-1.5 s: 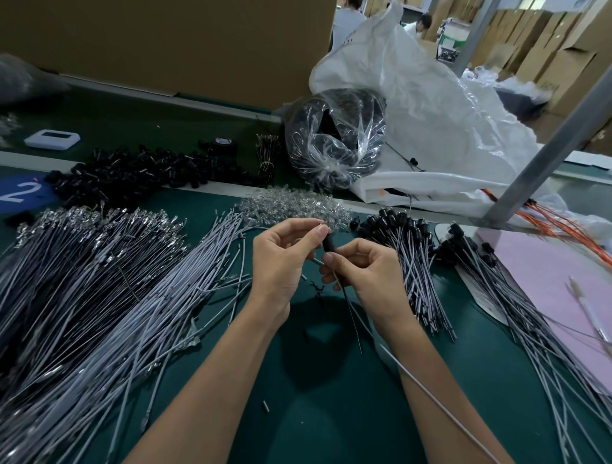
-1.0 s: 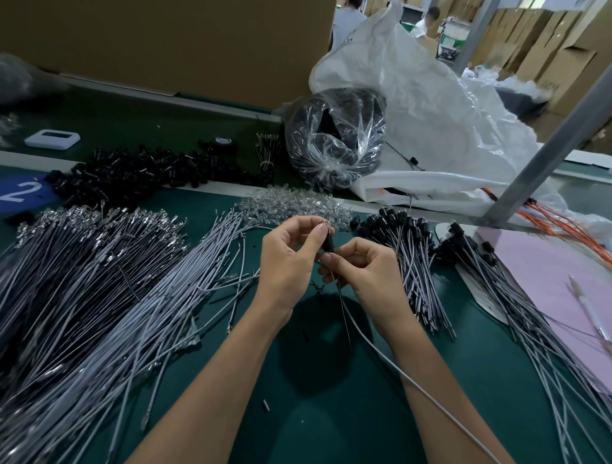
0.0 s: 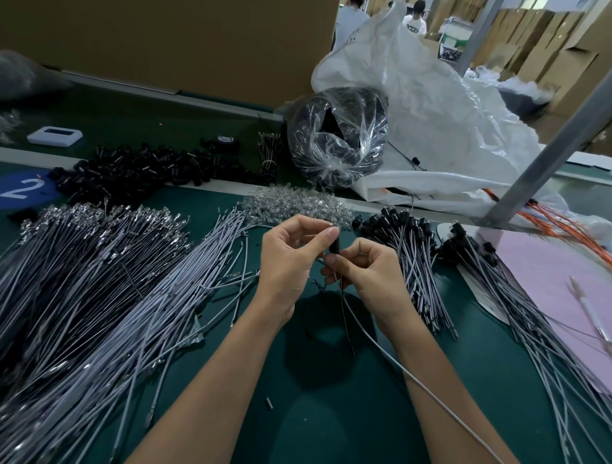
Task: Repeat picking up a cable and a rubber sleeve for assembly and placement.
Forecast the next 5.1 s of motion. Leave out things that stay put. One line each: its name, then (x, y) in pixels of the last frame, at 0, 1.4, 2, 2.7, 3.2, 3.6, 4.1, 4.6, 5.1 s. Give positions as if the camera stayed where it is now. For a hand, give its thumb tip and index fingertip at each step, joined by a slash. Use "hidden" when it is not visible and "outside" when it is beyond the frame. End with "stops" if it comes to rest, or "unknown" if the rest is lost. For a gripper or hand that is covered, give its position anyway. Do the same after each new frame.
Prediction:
long grey cable: (394, 362) (394, 361) (391, 357) (376, 359) (376, 358) (378, 360) (376, 356) (371, 356) (370, 357)
black rubber sleeve with short lead: (335, 244) (334, 243) (333, 243) (334, 246) (334, 246) (331, 246) (341, 238) (339, 231) (337, 231)
left hand: (337, 232)/(334, 229) (330, 231)/(332, 225) (330, 231)/(330, 227) (339, 236)/(336, 231) (339, 236)/(336, 228) (332, 238)/(329, 237) (349, 251)/(350, 236) (346, 241)/(351, 230) (345, 241)/(351, 232)
right hand: (323, 258)/(338, 263) (328, 259)/(340, 263) (327, 257)/(343, 264) (324, 261)/(342, 266) (324, 261)/(340, 265) (325, 258)/(330, 252) (338, 250)/(337, 250) (330, 250)/(328, 250) (326, 251)/(329, 252)

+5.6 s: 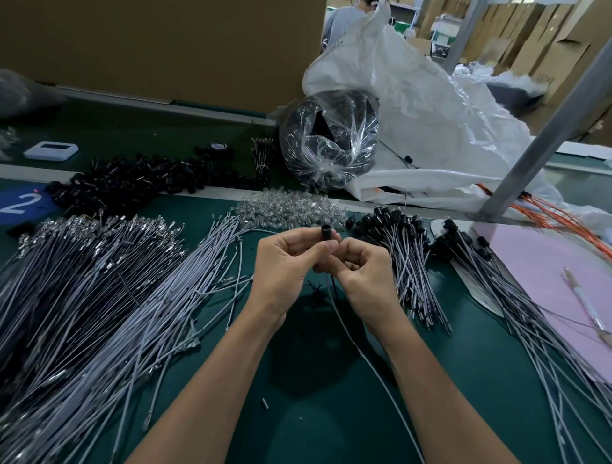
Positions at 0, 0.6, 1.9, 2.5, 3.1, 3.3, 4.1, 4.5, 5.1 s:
long grey cable: (365, 358) (366, 358) (365, 356) (358, 354) (349, 358) (348, 356) (350, 356) (354, 355) (355, 359)
right hand: (317, 254)/(317, 257) (321, 257)/(318, 255) (322, 251)/(321, 249) (329, 246)/(326, 245) (324, 249)/(319, 245) (326, 250)/(320, 248) (324, 252)/(319, 253) stops

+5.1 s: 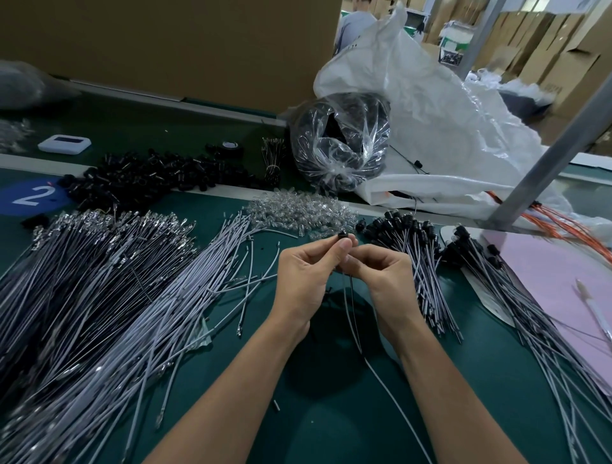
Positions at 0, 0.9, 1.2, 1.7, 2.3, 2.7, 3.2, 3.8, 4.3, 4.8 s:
long grey cable: (367, 363) (363, 356) (362, 356) (363, 358) (348, 358) (374, 358) (394, 380) (399, 389) (398, 390) (375, 361)
black rubber sleeve with short lead: (342, 236) (318, 228) (329, 229) (332, 232) (331, 229) (331, 232) (329, 232) (332, 236) (336, 241) (331, 232)
left hand: (347, 244)/(352, 238) (324, 228)/(335, 228) (329, 232)/(333, 228) (339, 237)/(343, 233) (340, 237)/(345, 229) (343, 236)/(339, 229) (342, 236)/(338, 226) (340, 239)/(339, 236) (343, 241)/(343, 241) (338, 236)/(342, 235)
right hand: (340, 255)/(336, 255) (338, 258)/(341, 255) (336, 250)/(327, 246) (331, 253)/(333, 251) (337, 248)/(330, 241) (340, 246)/(341, 242) (337, 247)/(332, 250) (348, 249)/(342, 256) (349, 249)/(343, 256) (346, 245)/(342, 247)

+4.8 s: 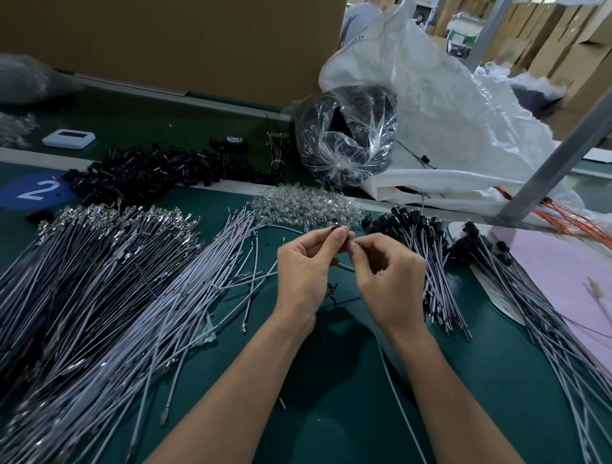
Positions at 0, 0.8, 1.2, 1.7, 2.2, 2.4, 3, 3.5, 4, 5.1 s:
long grey cable: (383, 360) (363, 354) (370, 357) (366, 355) (367, 354) (367, 353) (367, 355) (364, 356) (366, 357) (360, 354)
black rubber sleeve with short lead: (338, 229) (339, 228) (340, 235) (343, 229) (336, 238) stops
left hand: (346, 233)/(350, 231) (345, 234)/(351, 225) (340, 232)/(355, 227) (345, 235)/(354, 226) (326, 223)/(329, 220) (327, 221)/(327, 219) (325, 222)/(331, 221) (327, 224)/(335, 224) (329, 224)/(334, 221) (334, 226)/(342, 222)
right hand: (354, 242)/(349, 244) (341, 251)/(343, 250) (342, 249)/(340, 242) (338, 247)/(342, 235) (333, 255)/(339, 244) (332, 255)/(339, 247) (333, 255)/(337, 250) (335, 257)/(331, 260) (335, 256)/(334, 259) (331, 253)/(328, 250)

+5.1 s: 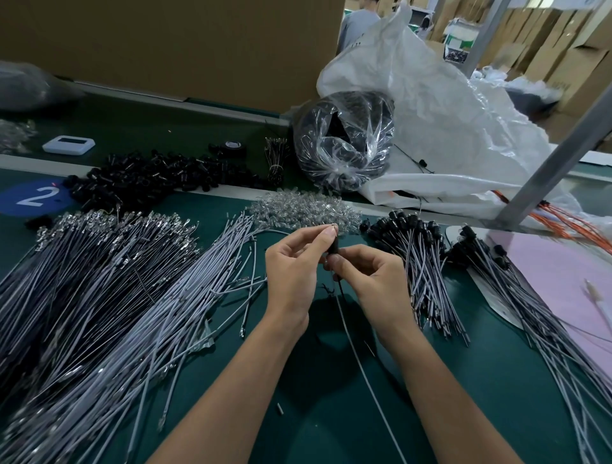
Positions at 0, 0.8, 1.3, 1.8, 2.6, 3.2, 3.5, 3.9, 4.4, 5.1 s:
long grey cable: (358, 359) (369, 362) (369, 361) (370, 364) (365, 361) (368, 364) (361, 362) (350, 362) (338, 363) (310, 368)
black rubber sleeve with short lead: (333, 245) (336, 247) (338, 245) (334, 249) (333, 229) (340, 230) (333, 231) (304, 232) (323, 236) (348, 248)
left hand: (331, 231)/(339, 228) (340, 233)/(337, 228) (338, 234)/(341, 230) (331, 238)/(334, 236) (343, 235)/(349, 233) (352, 241)/(356, 241) (345, 240)/(350, 241) (313, 226)/(314, 232) (326, 235)/(324, 227) (349, 256)/(347, 248)
right hand: (328, 258)/(326, 255) (335, 255)/(328, 252) (336, 255)/(330, 248) (334, 260)/(327, 254) (330, 258)/(326, 262) (335, 254)/(330, 258) (327, 264)/(324, 268) (359, 229)/(346, 239) (345, 237)/(340, 232) (354, 243)/(352, 242)

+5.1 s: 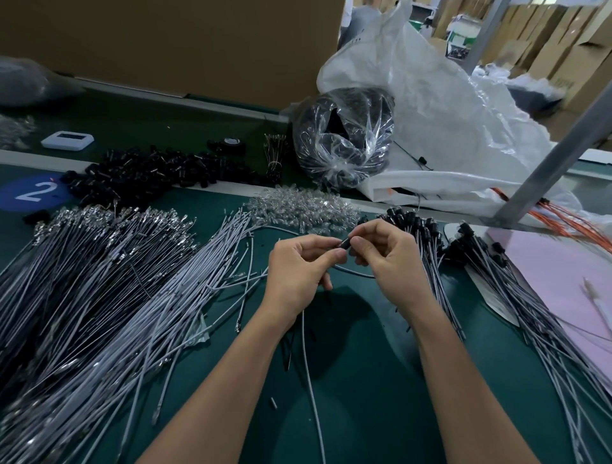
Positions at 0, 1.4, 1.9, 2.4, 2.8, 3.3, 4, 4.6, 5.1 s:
long grey cable: (306, 364) (302, 372) (363, 358) (574, 319) hidden hidden hidden hidden hidden
black rubber sleeve with short lead: (345, 244) (352, 253) (459, 233) (578, 224) hidden hidden hidden hidden hidden
long grey cable: (225, 315) (225, 315) (225, 315) (225, 315) (225, 315) (224, 314) (228, 314) (236, 322) (249, 323)
left hand: (346, 252)/(344, 244) (349, 258)/(353, 248) (340, 223)/(350, 218) (340, 222)/(351, 234) (305, 253)/(304, 223) (275, 256)/(254, 221) (283, 245)/(271, 235) (337, 242)/(336, 237) (349, 245)/(338, 265)
right hand: (351, 240)/(349, 238) (357, 253)/(357, 254) (468, 211)/(456, 222) (571, 193)/(560, 206) (379, 219)/(372, 207) (334, 244)/(323, 239) (327, 246)/(319, 244) (345, 232)/(338, 233) (375, 226)/(371, 221)

